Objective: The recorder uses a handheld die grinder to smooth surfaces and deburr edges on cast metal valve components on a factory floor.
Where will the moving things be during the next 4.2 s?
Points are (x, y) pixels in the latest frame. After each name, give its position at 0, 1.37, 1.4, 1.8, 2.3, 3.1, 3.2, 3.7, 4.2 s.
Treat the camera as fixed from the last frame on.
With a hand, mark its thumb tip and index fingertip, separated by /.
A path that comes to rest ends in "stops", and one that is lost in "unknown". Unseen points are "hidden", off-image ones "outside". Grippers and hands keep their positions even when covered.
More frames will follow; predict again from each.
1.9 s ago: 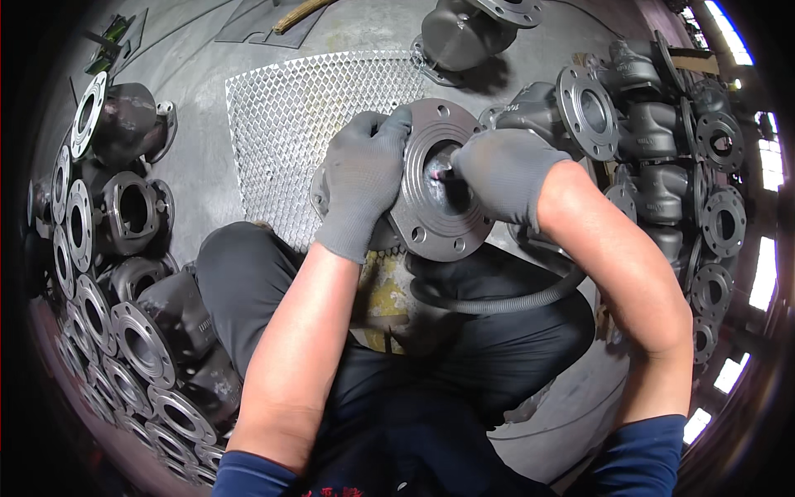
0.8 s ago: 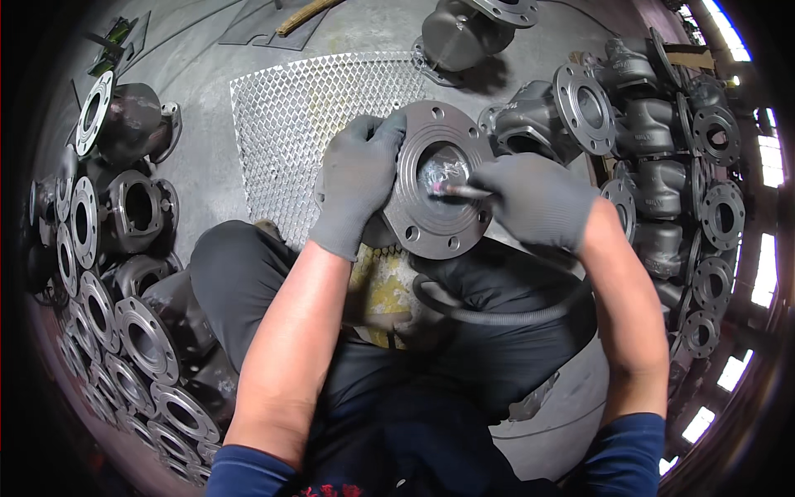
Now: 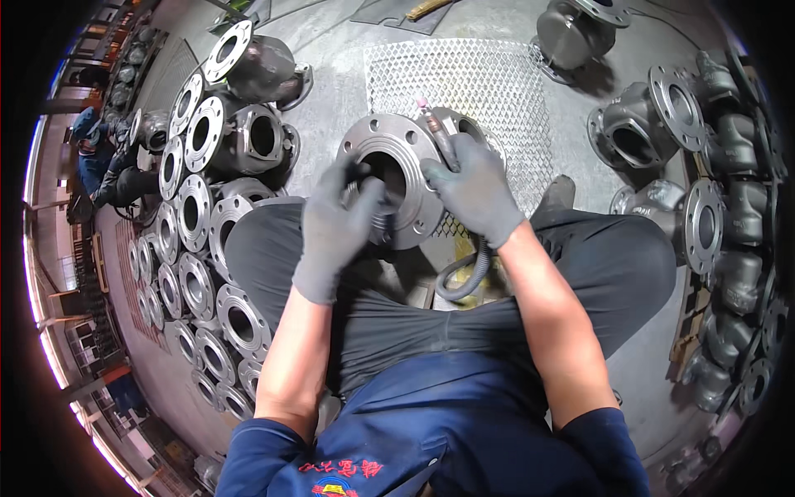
cast metal flanged valve body: (412, 174) (407, 170) (406, 169) (399, 171) (398, 171) (420, 135) (418, 141) (428, 172) (413, 158)
pencil die grinder with hose: (442, 140) (523, 176) (522, 176) (516, 178) (516, 179) (532, 175) (533, 169) (537, 163) (548, 161)
left hand: (379, 186)/(352, 151) (349, 235)/(313, 175) (349, 234)/(312, 176) (346, 234)/(331, 197) (344, 234)/(320, 190) (399, 185)/(346, 128) (388, 211)/(352, 143) (425, 187)/(397, 177) (411, 178)/(381, 150)
right hand: (426, 166)/(447, 159) (519, 184)/(515, 174) (519, 185)/(515, 176) (514, 191)/(515, 180) (515, 189)/(515, 175) (526, 188)/(526, 168) (529, 183)/(530, 163) (534, 172)/(535, 150) (541, 166)/(541, 147)

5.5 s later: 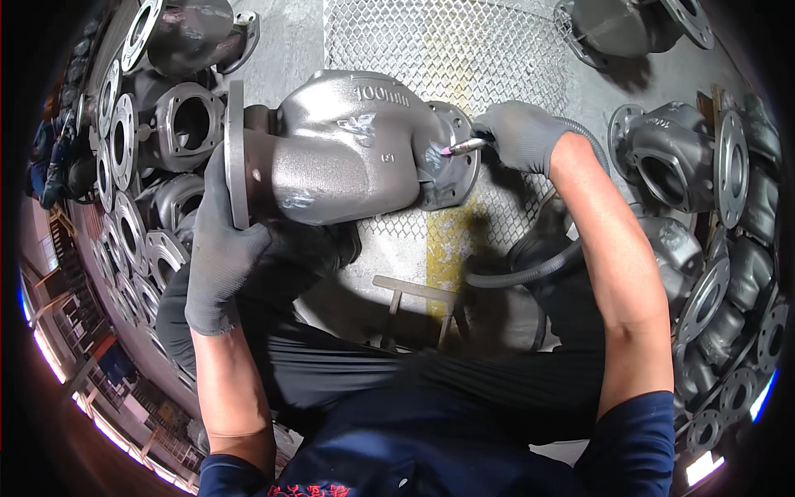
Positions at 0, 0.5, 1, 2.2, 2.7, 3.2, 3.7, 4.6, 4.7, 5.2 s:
cast metal flanged valve body: (348, 149) (344, 150) (348, 149) (346, 152) (341, 152) (340, 151) (337, 156) (342, 195) (346, 197) (347, 176)
pencil die grinder with hose: (476, 144) (467, 141) (462, 143) (459, 155) (459, 158) (489, 141) (477, 155) (543, 196) (535, 196) (495, 192)
left hand: (253, 226)/(230, 141) (251, 231)/(231, 141) (251, 232)/(230, 143) (258, 230)/(233, 143) (257, 232)/(229, 148) (273, 229)/(237, 140) (286, 212)/(250, 138) (294, 196)/(272, 176) (287, 171)/(290, 169) (261, 112)/(266, 116)
right hand: (507, 147)/(491, 144) (501, 137)/(480, 135) (496, 144)/(480, 143) (477, 156)/(475, 155) (479, 158)/(477, 158) (499, 149)/(489, 139) (488, 173)/(478, 149) (528, 219)/(537, 183) (523, 218)/(530, 186) (489, 211)/(498, 175)

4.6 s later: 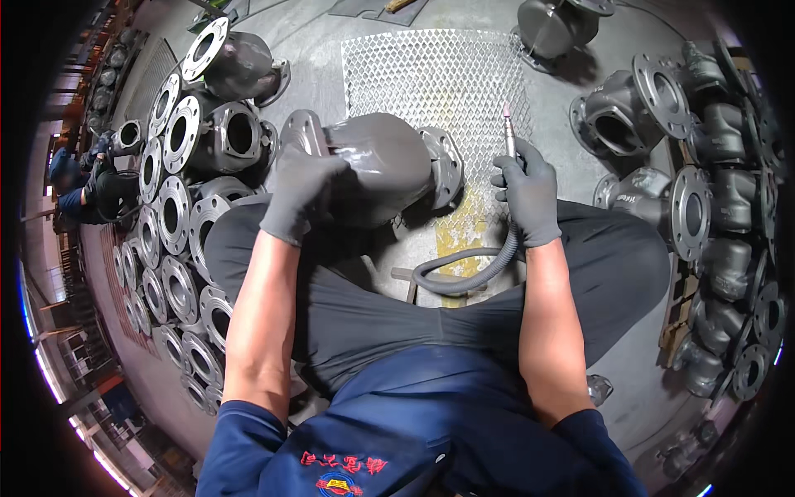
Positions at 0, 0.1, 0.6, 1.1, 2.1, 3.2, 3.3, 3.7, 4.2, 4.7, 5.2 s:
cast metal flanged valve body: (370, 168) (374, 163) (376, 146) (376, 133) (364, 137) (362, 139) (359, 137) (359, 142) (361, 141) (362, 150) (358, 140)
pencil die grinder with hose: (511, 145) (508, 153) (483, 168) (453, 176) (447, 158) (445, 168) (435, 167) (448, 171) (454, 145) (380, 109) (364, 116)
left hand: (337, 161)/(317, 158) (335, 140)/(335, 145) (324, 96)/(321, 108) (337, 120)/(316, 120) (307, 127)/(301, 132) (303, 123)/(299, 134) (297, 118)/(296, 128) (274, 129)/(292, 138) (314, 150)/(303, 133) (327, 174)/(314, 161) (328, 161)/(298, 151)
right hand: (503, 159)/(506, 141) (502, 167)/(505, 150) (481, 180)/(484, 158) (457, 185)/(452, 164) (446, 159)/(445, 144) (448, 179)/(435, 157) (445, 176)/(426, 151) (453, 183)/(442, 161) (464, 158)/(450, 134) (402, 106)/(377, 101) (380, 112)/(363, 113)

